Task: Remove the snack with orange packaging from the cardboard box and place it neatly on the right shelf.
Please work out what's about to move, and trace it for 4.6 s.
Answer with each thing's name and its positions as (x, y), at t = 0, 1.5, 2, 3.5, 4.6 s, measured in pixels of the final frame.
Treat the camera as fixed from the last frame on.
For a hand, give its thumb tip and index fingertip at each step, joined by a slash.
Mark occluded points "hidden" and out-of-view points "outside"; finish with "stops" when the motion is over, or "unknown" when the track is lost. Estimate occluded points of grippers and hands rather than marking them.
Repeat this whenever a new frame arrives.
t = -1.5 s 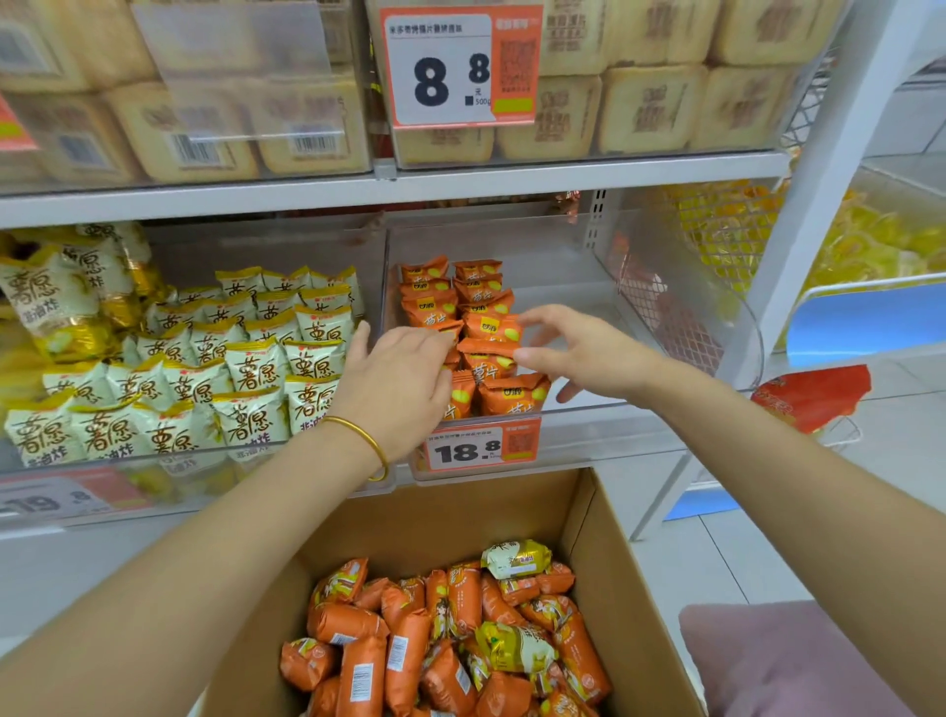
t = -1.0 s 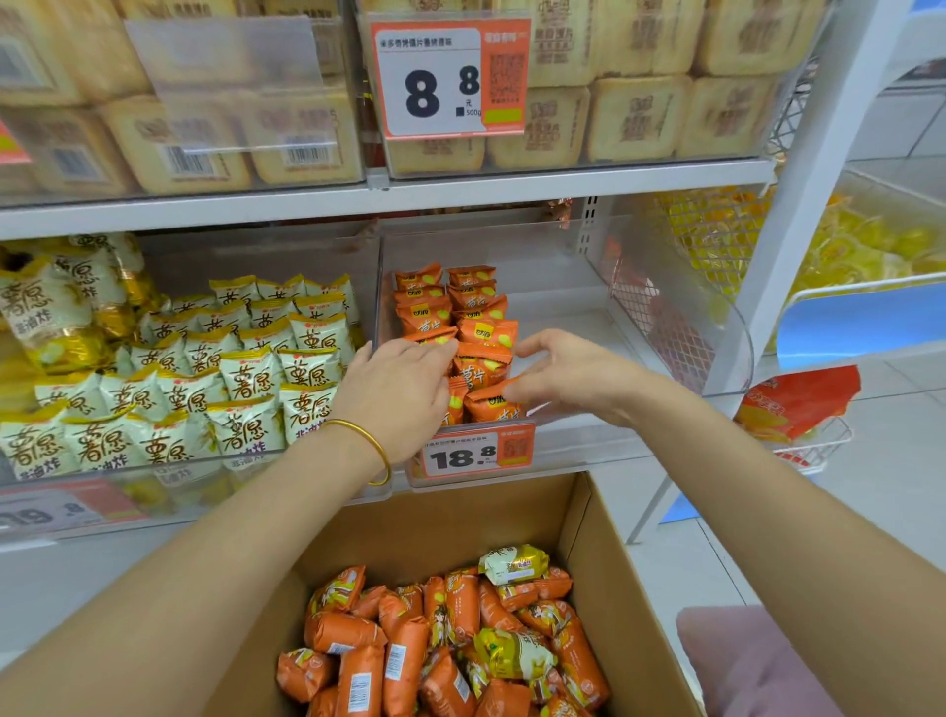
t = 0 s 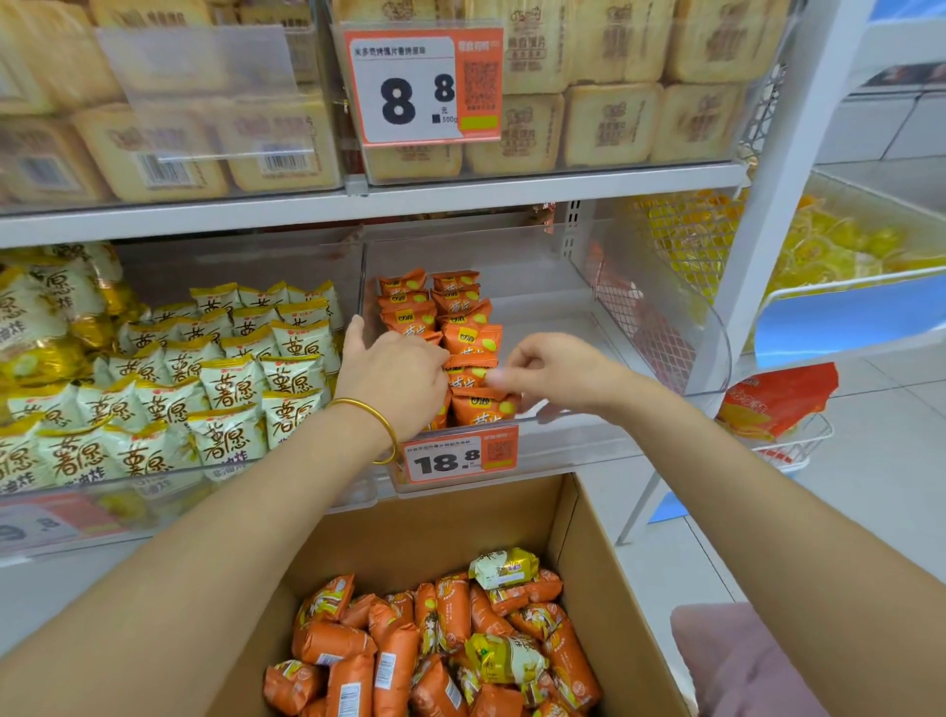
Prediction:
orange snack packet: (349, 689) (349, 689) (349, 689) (393, 599) (356, 645)
orange snack packet: (393, 673) (393, 673) (393, 673) (452, 625) (437, 620)
left hand: (438, 353)/(448, 355) (421, 364)/(435, 346) (338, 632)/(356, 610) (383, 624)/(392, 616) (365, 611)/(356, 615)
right hand: (485, 375)/(507, 383) (504, 397)/(515, 375) (423, 647)/(427, 612) (459, 576)/(439, 581) (444, 621)/(438, 613)

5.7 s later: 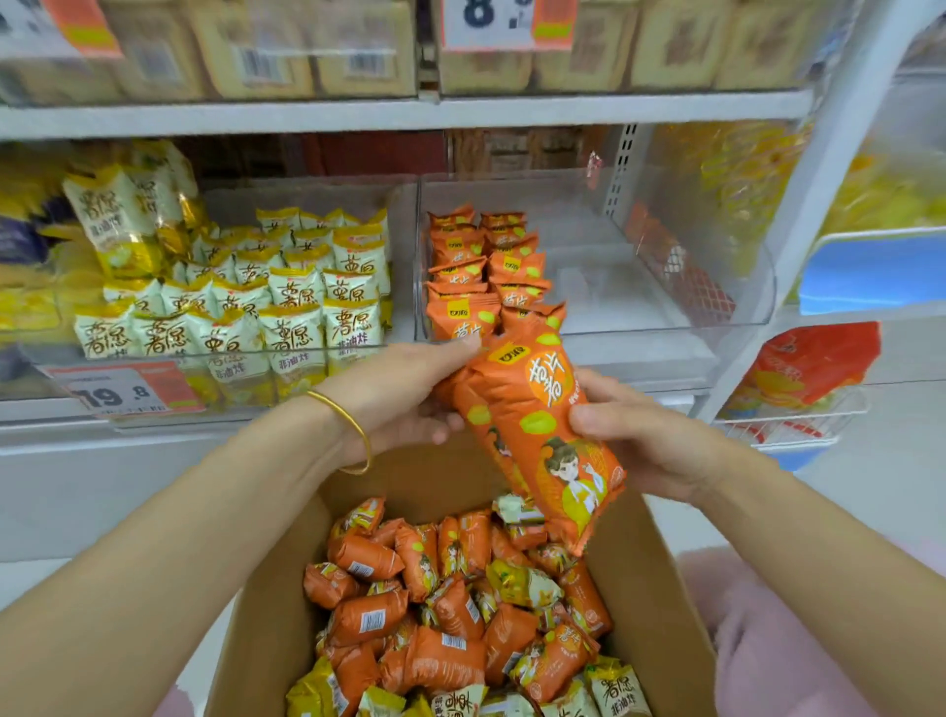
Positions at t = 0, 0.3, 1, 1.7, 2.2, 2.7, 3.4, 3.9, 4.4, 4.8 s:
orange snack packet: (485, 414) (625, 214) (544, 229) (548, 206) stops
orange snack packet: (550, 432) (673, 212) (560, 248) (551, 231) stops
orange snack packet: hidden hidden hidden hidden hidden hidden (367, 560) (432, 475) (425, 465) (411, 480)
orange snack packet: (443, 658) (443, 658) (443, 658) (443, 658) (443, 658) (423, 647) (431, 567) (459, 483) (492, 465) (472, 457)
left hand: (486, 335)/(487, 378) (514, 224)/(520, 235) (515, 248)/(496, 221) (535, 212)/(513, 196) (426, 514)/(434, 506) (385, 546)/(385, 530) (384, 516)/(386, 506) (431, 443)/(459, 469) (445, 491)/(442, 461) (437, 507)/(416, 466)
right hand: (583, 441)/(504, 399) (679, 201)/(627, 213) (549, 266)/(559, 233) (571, 262)/(597, 220) (515, 507)/(500, 502) (422, 672)/(425, 609) (422, 582)/(432, 549) (477, 453)/(447, 424) (471, 433)/(457, 428) (499, 431)/(482, 400)

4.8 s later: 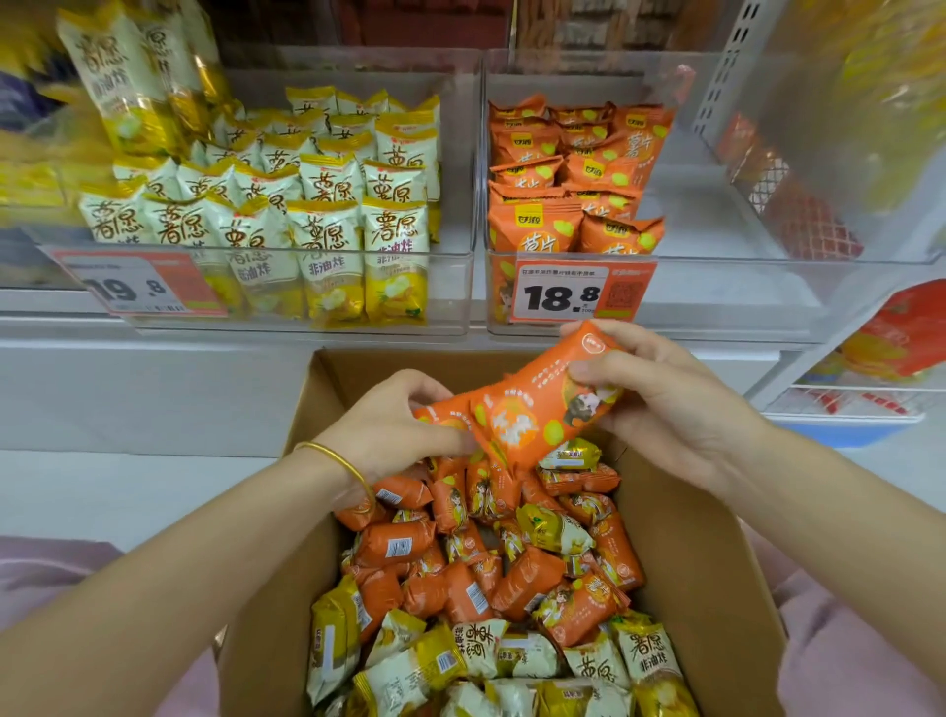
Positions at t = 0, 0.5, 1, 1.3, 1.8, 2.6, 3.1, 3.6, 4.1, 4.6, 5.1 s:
orange snack packet: (455, 418) (448, 404) (469, 392) (758, 113) (638, 183) (655, 156) stops
orange snack packet: (544, 399) (533, 439) (520, 412) (877, 48) (660, 169) (647, 209) (661, 187) stops
left hand: (481, 452)/(458, 404) (470, 413)/(462, 385) (497, 367)/(526, 342) (606, 120)/(621, 97) (620, 181)/(597, 151) (621, 179)/(590, 160) (570, 319)/(584, 310) (402, 454)/(400, 444) (395, 445)/(402, 430) (407, 453)/(413, 436) (409, 452)/(418, 431)
right hand: (572, 371)/(547, 333) (536, 485)/(517, 417) (552, 491)/(500, 401) (855, 83)/(776, 76) (645, 202)/(652, 157) (627, 242)/(664, 193) (661, 260)/(688, 194) (451, 497)/(478, 478) (429, 503)/(460, 488) (453, 486)/(494, 474) (446, 480)/(487, 471)

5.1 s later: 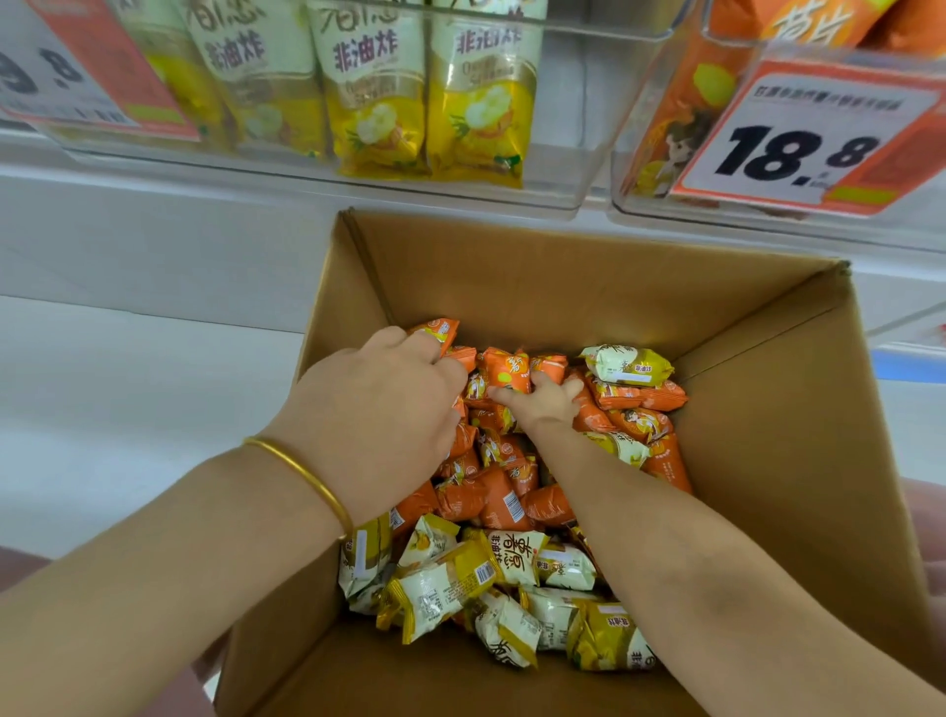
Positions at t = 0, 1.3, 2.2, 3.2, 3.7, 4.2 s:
orange snack packet: hidden (566, 397) outside outside outside outside
orange snack packet: (507, 373) (652, 394) outside outside outside outside
left hand: (479, 379)/(486, 345) (623, 378)/(577, 310) outside outside outside outside
right hand: (489, 383)/(532, 374) (667, 497)/(655, 338) outside outside outside outside

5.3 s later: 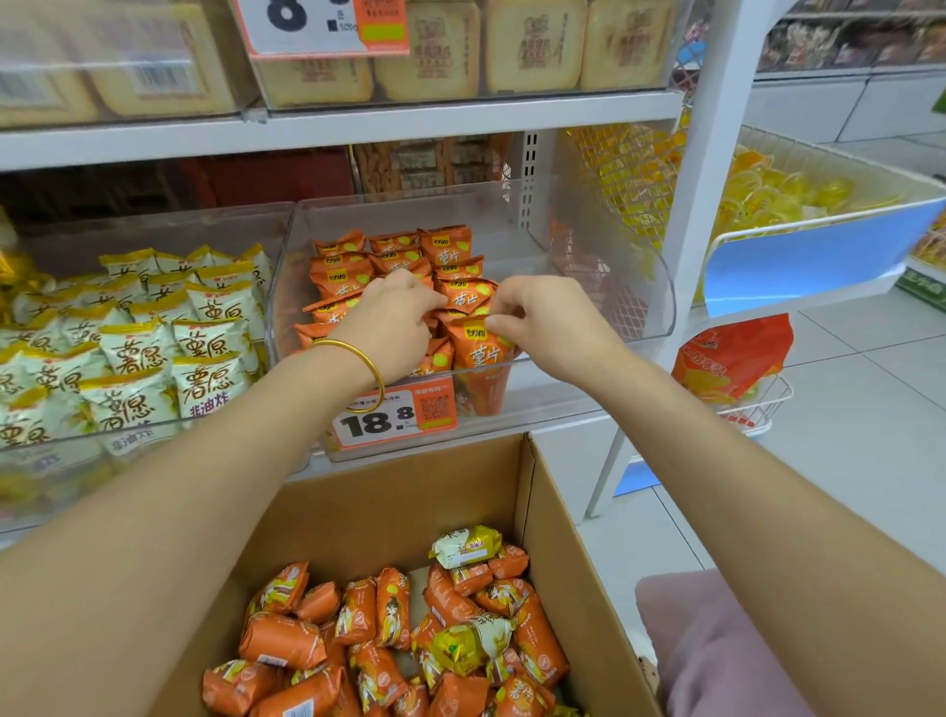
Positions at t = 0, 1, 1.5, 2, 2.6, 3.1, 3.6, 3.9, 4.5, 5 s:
orange snack packet: hidden hidden hidden hidden hidden hidden hidden hidden (386, 580) (328, 564)
orange snack packet: (458, 698) (458, 698) (458, 698) (458, 698) (458, 698) (458, 698) (450, 707) (440, 694) (466, 607) (440, 504)
left hand: (410, 309)/(444, 286) (473, 328)/(442, 304) (460, 322)/(452, 302) (463, 328)/(448, 310) (363, 667)/(383, 646) (353, 655)/(359, 624) (345, 659)/(353, 626) (348, 656)/(354, 621) (387, 634)/(358, 546) (330, 568)/(359, 555)
right hand: (485, 316)/(492, 324) (467, 253)/(448, 292) (481, 362)/(486, 337) (498, 348)/(495, 324) (465, 519)/(438, 515) (490, 713)/(467, 669) outside/(423, 707) outside/(421, 688) (394, 624)/(401, 546) (439, 513)/(433, 502)

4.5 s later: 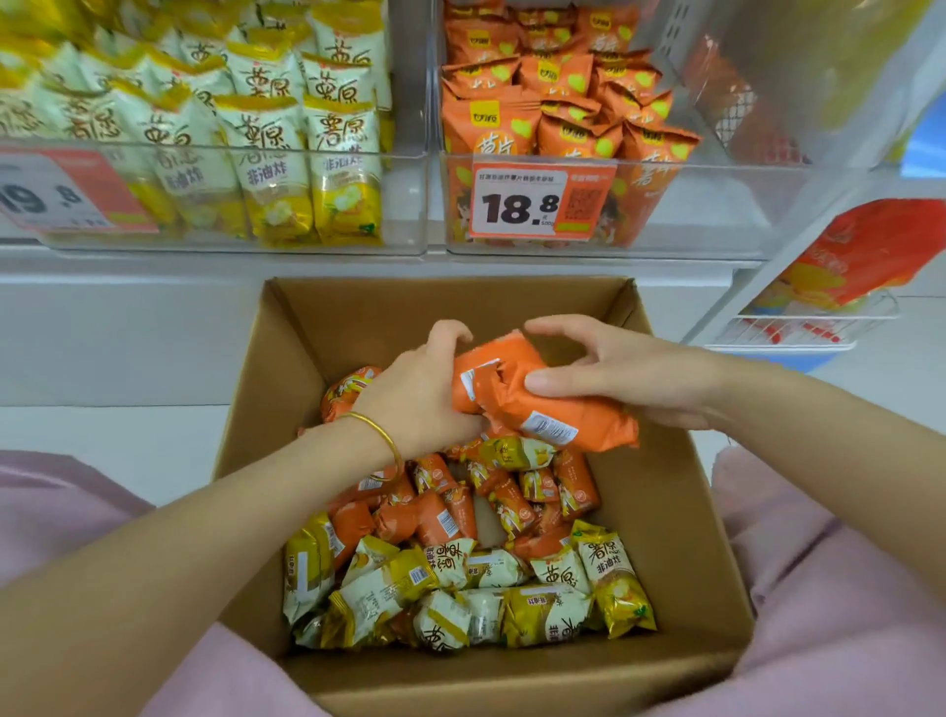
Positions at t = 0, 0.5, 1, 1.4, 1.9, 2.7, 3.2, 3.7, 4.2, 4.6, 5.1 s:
orange snack packet: (492, 370) (446, 340) (436, 323) (475, 354) (617, 195) (644, 37) (652, 26) (648, 33) outside hidden hidden
orange snack packet: (559, 409) (539, 323) (534, 367) (529, 391) (732, 204) (643, 106) (649, 72) (647, 88) outside hidden hidden
left hand: (488, 413)/(466, 337) (458, 337)/(467, 344) (447, 320)/(429, 301) (483, 313)/(482, 303) (701, 66)/(677, 75) (633, 55)/(621, 11) (625, 52)/(612, 3) (627, 46)/(613, 1) (515, 316)/(528, 314) (418, 381)/(425, 362) (416, 406)/(423, 382)
right hand: (527, 387)/(515, 340) (553, 320)/(546, 311) (529, 384)/(505, 320) (543, 407)/(517, 307) (911, 127)/(776, 71) (630, 72)/(633, 53) (639, 79)/outside (630, 113)/(664, 66) (616, 282)/(575, 267) (521, 440)/(514, 408) (498, 442)/(491, 409)

